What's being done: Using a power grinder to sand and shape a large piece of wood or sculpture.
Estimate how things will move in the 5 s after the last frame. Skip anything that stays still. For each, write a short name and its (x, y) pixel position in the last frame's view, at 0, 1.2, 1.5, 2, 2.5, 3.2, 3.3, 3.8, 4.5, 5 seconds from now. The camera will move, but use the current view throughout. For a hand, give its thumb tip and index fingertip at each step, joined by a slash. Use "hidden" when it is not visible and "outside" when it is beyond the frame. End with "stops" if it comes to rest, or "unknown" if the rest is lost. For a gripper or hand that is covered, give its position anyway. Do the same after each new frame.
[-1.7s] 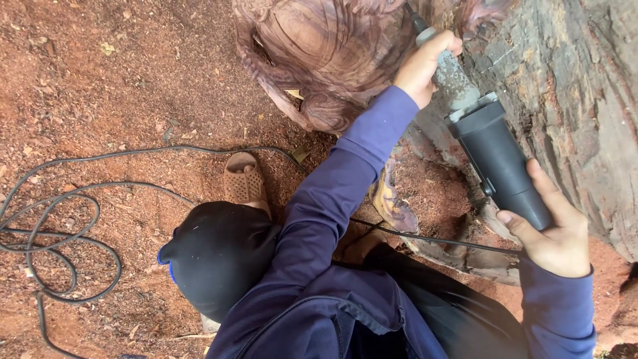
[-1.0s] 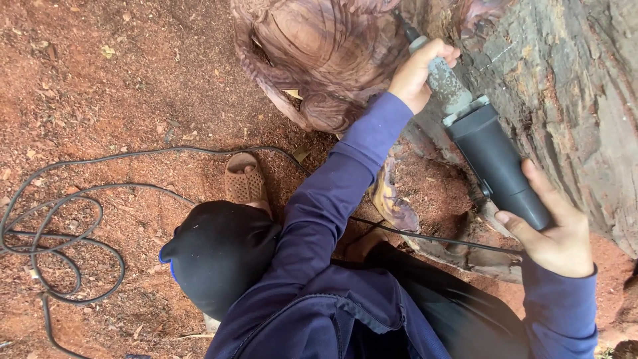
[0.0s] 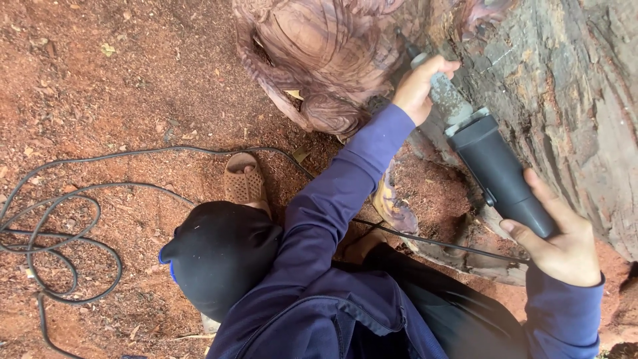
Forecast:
black and grey corded die grinder: (475, 139) (476, 209) (466, 206) (463, 206) (462, 200) (463, 139) (463, 137) (465, 134) (479, 140) (489, 130)
left hand: (452, 67)/(447, 76) (475, 130)/(470, 125) (462, 123)/(468, 119) (461, 128)/(463, 126) (457, 123)/(461, 120) (455, 55)/(446, 67) (453, 55)/(444, 64) (456, 54)/(446, 60) (464, 58)/(463, 61) (471, 54)/(468, 60)
right hand: (506, 225)/(531, 173) outside outside outside (505, 254)/(519, 206) (474, 230)/(496, 175) (476, 228)/(497, 173) (479, 224)/(504, 169) (500, 232)/(527, 176) (517, 226)/(545, 174)

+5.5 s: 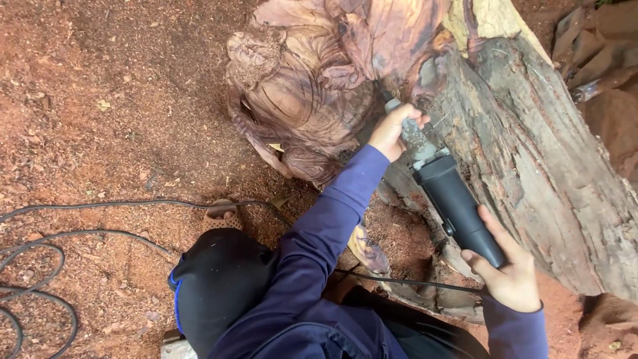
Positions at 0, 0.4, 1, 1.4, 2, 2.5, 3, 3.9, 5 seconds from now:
black and grey corded die grinder: (438, 175) (439, 173) (435, 183) (434, 185) (433, 188) (432, 189) (434, 187) (435, 183) (440, 209)
left hand: (418, 113)/(414, 120) (420, 114)/(415, 122) (414, 128)/(410, 135) (414, 130)/(413, 136) (412, 136)/(411, 138) (412, 137)/(409, 142) (415, 135)/(410, 140) (418, 127)/(414, 133) (418, 147)/(420, 146)
right hand: (465, 254)/(481, 210) (466, 255)/(483, 211) (468, 261)/(482, 215) (467, 264)/(481, 217) (468, 267)/(480, 220) (469, 267)/(479, 220) (469, 267)/(481, 221) (464, 263)/(480, 218) (474, 291)/(487, 240)

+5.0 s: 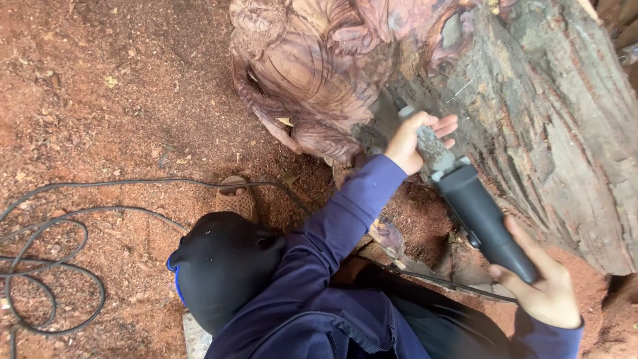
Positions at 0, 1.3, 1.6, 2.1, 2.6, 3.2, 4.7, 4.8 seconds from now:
black and grey corded die grinder: (459, 185) (432, 256) (455, 277) (459, 292) (456, 293) (422, 233) (444, 192) (433, 197)
left hand: (437, 119)/(438, 117) (419, 173)/(422, 169) (447, 193)/(455, 188) (459, 207)/(462, 206) (461, 212)/(465, 211) (398, 159)/(398, 155) (454, 121)/(422, 107) (448, 117)/(412, 102)
right hand: (492, 271)/(509, 219) outside/(467, 308) (509, 335)/(450, 344) (510, 342)/(465, 341) outside/(500, 338) (463, 330)/(473, 266) (458, 285)/(475, 217) (447, 295)/(460, 219)

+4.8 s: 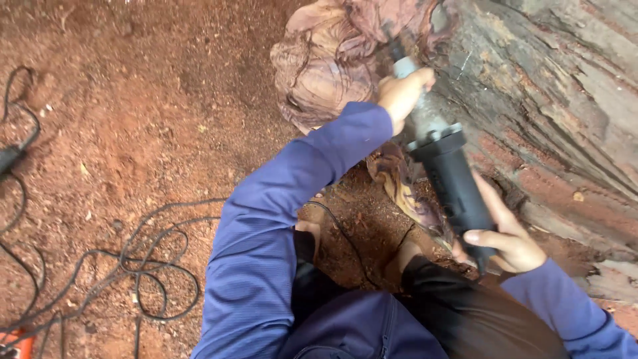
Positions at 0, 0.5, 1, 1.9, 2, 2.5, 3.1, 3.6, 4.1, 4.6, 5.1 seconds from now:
black and grey corded die grinder: (439, 152) (417, 146) (428, 121) (436, 103) (435, 91) (430, 72) (429, 71) (430, 72) (422, 73) (425, 73) (427, 78)
left hand: (432, 79)/(409, 81) (410, 90)/(398, 96) (420, 65)/(407, 72) (416, 43)/(414, 49) (414, 26)/(416, 34) (404, 23)/(405, 18) (404, 21)/(411, 17) (402, 22)/(408, 17) (397, 20)/(403, 13) (399, 22)/(403, 14) (405, 25)/(412, 22)
right hand: (467, 237)/(471, 169) (444, 218)/(450, 154) (447, 185)/(459, 128) (471, 179)/(485, 125) (475, 164)/(486, 114) (468, 147)/(476, 88) (461, 146)/(467, 85) (463, 152)/(466, 92) (448, 149)/(458, 91) (449, 148)/(459, 92) (452, 156)/(460, 100)

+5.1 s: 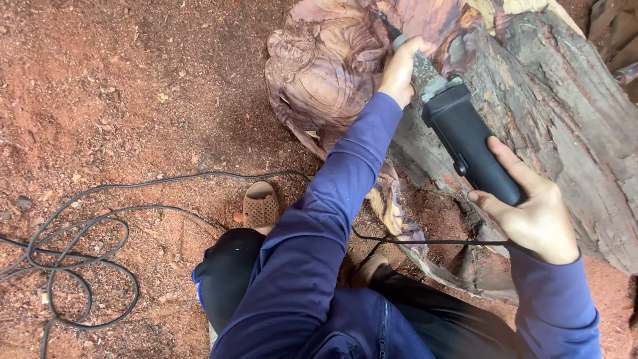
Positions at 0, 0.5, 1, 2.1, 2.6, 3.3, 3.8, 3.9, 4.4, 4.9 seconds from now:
black and grey corded die grinder: (449, 108) (455, 113) (454, 109) (451, 110) (458, 117) (462, 122) (454, 115) (452, 114) (460, 125) (451, 115)
left hand: (428, 45)/(434, 44) (433, 46)/(427, 57) (433, 45)/(424, 58) (431, 48)/(432, 52) (435, 52)/(435, 57) (439, 57)/(434, 64) (432, 49)/(429, 56) (431, 50)/(428, 56) (438, 59)/(430, 70) (431, 50)/(438, 45)
right hand: (474, 195)/(490, 142) (482, 202)/(498, 149) (484, 198)/(500, 143) (477, 198)/(493, 144) (487, 208)/(502, 152) (494, 212)/(509, 158) (482, 203)/(498, 148) (481, 203)/(496, 148) (492, 216)/(504, 159) (479, 202)/(494, 148)

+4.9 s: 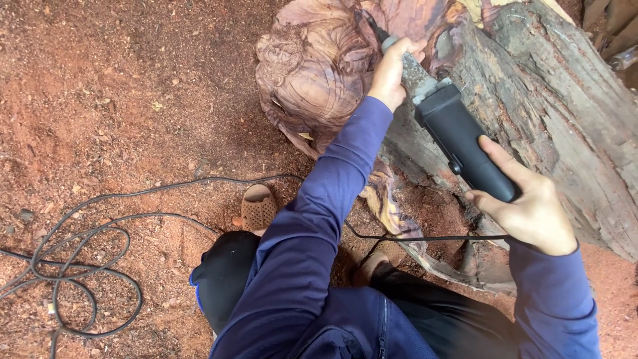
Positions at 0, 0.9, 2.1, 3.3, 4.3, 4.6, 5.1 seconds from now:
black and grey corded die grinder: (440, 109) (437, 101) (436, 105) (410, 165) (369, 134) stops
left hand: (419, 45)/(425, 39) (413, 38)/(418, 36) (413, 42)/(423, 37) (380, 104)/(381, 105) (337, 89)/(344, 85) (340, 89)/(339, 90) (338, 89)/(338, 87)
right hand: (471, 195)/(483, 140) (463, 186)/(478, 131) (462, 189)/(477, 137) (456, 240)/(461, 191) (410, 188)/(410, 150) stops

